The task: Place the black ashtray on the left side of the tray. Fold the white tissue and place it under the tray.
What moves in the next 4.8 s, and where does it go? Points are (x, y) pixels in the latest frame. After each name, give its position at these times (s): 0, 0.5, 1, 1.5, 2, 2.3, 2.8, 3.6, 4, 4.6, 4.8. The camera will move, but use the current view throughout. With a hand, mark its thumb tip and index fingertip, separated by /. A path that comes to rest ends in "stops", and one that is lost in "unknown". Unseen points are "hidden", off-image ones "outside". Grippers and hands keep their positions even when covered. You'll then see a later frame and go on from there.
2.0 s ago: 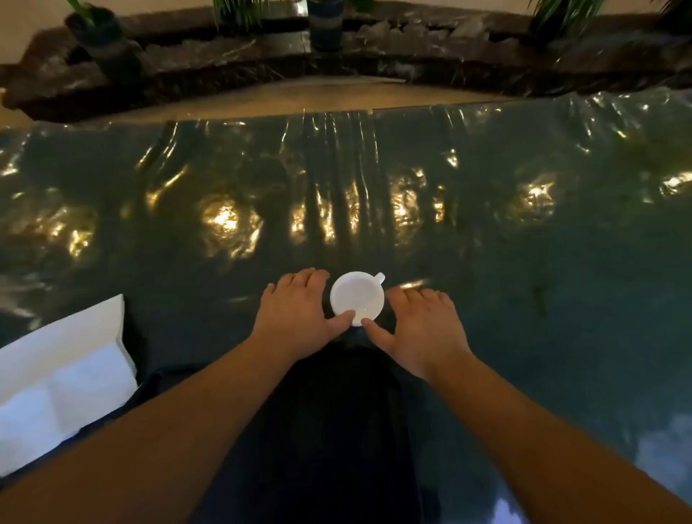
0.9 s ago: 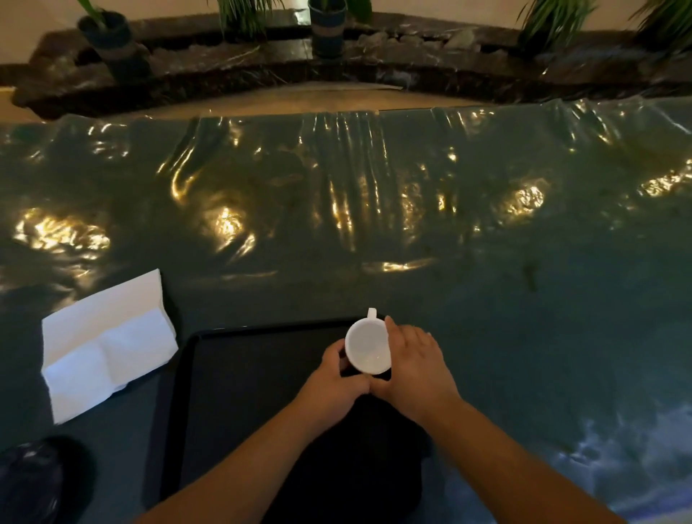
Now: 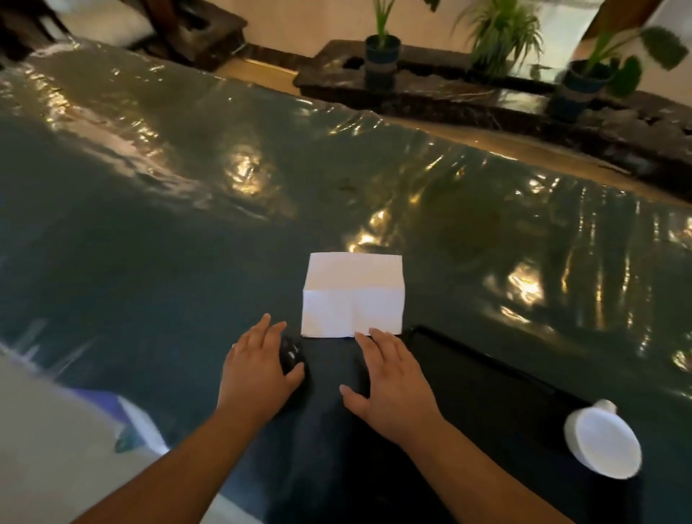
round black ashtray: (289, 358) (289, 358) (286, 368) (420, 398) (455, 414) (454, 398) (446, 376) (451, 384) stops
white paper tissue: (353, 294) (353, 294) (353, 294) (353, 294) (353, 294) (353, 294) (353, 294) (354, 294) (352, 295) (380, 275) (419, 322)
left hand: (302, 365)/(280, 324) (238, 393)/(215, 361) (271, 395)/(245, 379) (411, 426)/(387, 386) (450, 456)/(414, 373) (447, 435)/(414, 363) (436, 412)/(405, 346) (317, 287)/(295, 286) (313, 283)/(310, 295) (326, 235)/(323, 248) (389, 242)/(383, 257)
right hand: (342, 385)/(360, 332) (268, 394)/(292, 344) (282, 381)/(316, 333) (421, 426)/(468, 374) (457, 463)/(504, 398) (454, 442)/(498, 382) (447, 419)/(486, 361) (385, 293)/(405, 279) (390, 283)/(391, 290) (435, 277)/(430, 280) (477, 327)/(487, 317)

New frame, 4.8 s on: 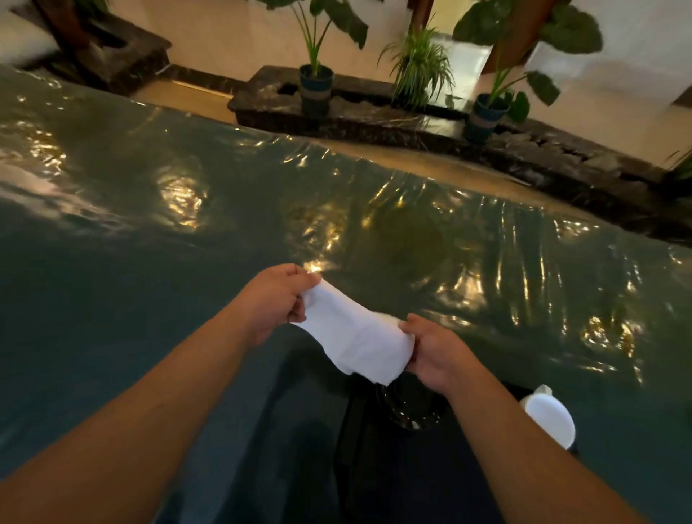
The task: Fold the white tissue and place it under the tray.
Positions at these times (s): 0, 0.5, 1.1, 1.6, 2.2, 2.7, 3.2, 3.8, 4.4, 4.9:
white paper tissue: (355, 334) (417, 345) (455, 415) (436, 465) (430, 465) (435, 473) (437, 469) (431, 472) stops
left hand: (318, 275)/(315, 287) (369, 321)/(366, 329) (413, 416)/(402, 382) (398, 457)/(390, 432) (414, 479)/(394, 422) (413, 481)/(397, 427) (415, 463)/(403, 439) (413, 475)/(410, 436) (399, 477)/(395, 448) (399, 488)/(390, 446)
right hand: (399, 328)/(406, 318) (468, 351)/(466, 336) (510, 426)/(531, 389) (481, 485)/(480, 446) (440, 460)/(436, 420) (450, 475)/(448, 456) (460, 460)/(467, 444) (451, 476)/(445, 433) (458, 484)/(453, 444) (459, 500)/(457, 450)

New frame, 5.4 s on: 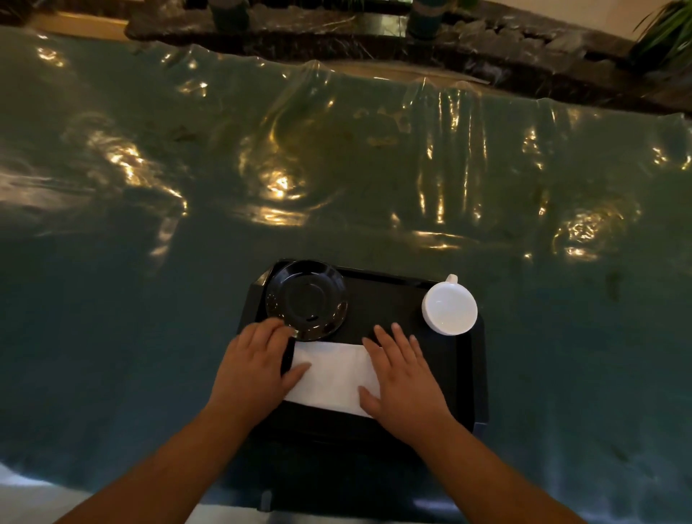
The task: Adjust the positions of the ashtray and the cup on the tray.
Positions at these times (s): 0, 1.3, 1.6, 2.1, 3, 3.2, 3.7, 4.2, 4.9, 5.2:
round black ashtray: (307, 299) (305, 297) (308, 296) (308, 296) (340, 299) (347, 300) (357, 302) (360, 302) (372, 294) (372, 294)
left hand: (305, 362)/(287, 332) (308, 341)/(295, 278) (309, 328)/(297, 277) (309, 326)/(296, 274) (337, 330)/(327, 279) (342, 331)/(333, 281) (352, 334)/(343, 281) (353, 334)/(344, 283) (379, 327)/(368, 296) (424, 333)/(408, 280)
right hand: (359, 385)/(366, 336) (308, 320)/(311, 281) (308, 318)/(311, 281) (308, 317)/(312, 280) (336, 324)/(340, 285) (342, 324)/(347, 286) (352, 325)/(358, 289) (354, 326)/(360, 289) (385, 323)/(387, 293) (432, 324)/(465, 277)

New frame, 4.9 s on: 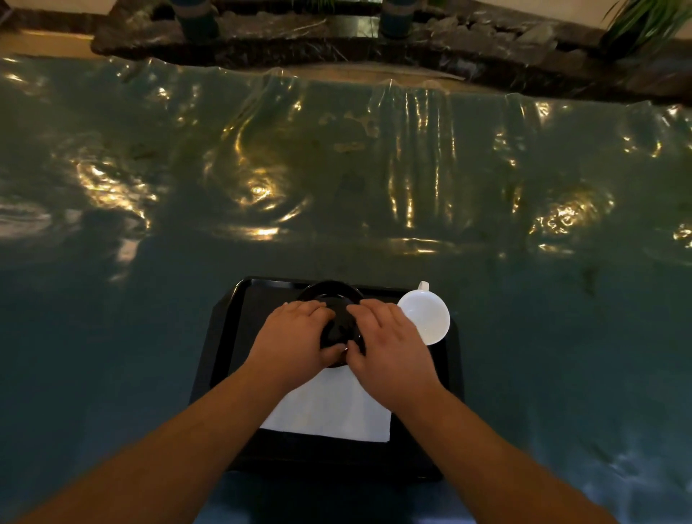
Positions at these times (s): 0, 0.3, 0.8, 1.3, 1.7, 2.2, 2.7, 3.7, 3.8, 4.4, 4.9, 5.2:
white cup with handle: (423, 318) (423, 318) (418, 314) (404, 312) (395, 311) (396, 314) (395, 316) (396, 313) (398, 313) (399, 311) (389, 309) (386, 308)
left hand: (346, 344)/(335, 311) (394, 347)/(376, 292) (409, 336)/(405, 281) (397, 331)/(394, 277) (388, 327)/(386, 273) (391, 329)/(381, 278) (375, 302)/(368, 302) (378, 299)/(374, 290) (381, 305)/(371, 297) (383, 301)/(365, 311) (383, 319)/(357, 330) (349, 328)/(302, 284)
right hand: (351, 341)/(352, 308) (401, 338)/(432, 286) (404, 333)/(430, 281) (388, 332)/(419, 278) (378, 329)/(409, 276) (397, 318)/(424, 288) (415, 316)/(419, 327) (417, 312)/(420, 325) (417, 306)/(420, 318) (418, 318)/(418, 323) (408, 298)/(413, 309) (373, 317)/(405, 279)

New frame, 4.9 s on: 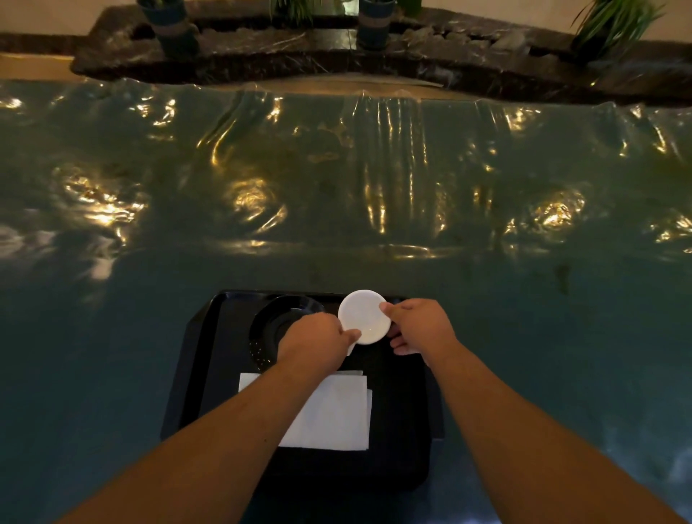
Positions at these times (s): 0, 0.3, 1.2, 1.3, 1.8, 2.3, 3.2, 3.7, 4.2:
white paper tissue: (314, 412) (314, 412) (314, 412) (314, 412) (314, 412) (309, 409) (309, 406) (302, 394) (304, 394)
left hand: (357, 326)/(333, 339) (323, 337)/(276, 296) (294, 378)/(260, 294) (293, 381)/(260, 295) (289, 379)/(257, 291) (260, 406)/(246, 389) (267, 431)/(269, 403) (263, 417)/(262, 387) (268, 412)/(256, 369)
right hand: (382, 304)/(388, 315) (347, 325)/(379, 285) (339, 336)/(364, 281) (338, 337)/(364, 281) (336, 338)/(366, 278) (342, 409)/(349, 378) (333, 425)/(330, 387) (325, 407)/(318, 367) (333, 409)/(328, 370)

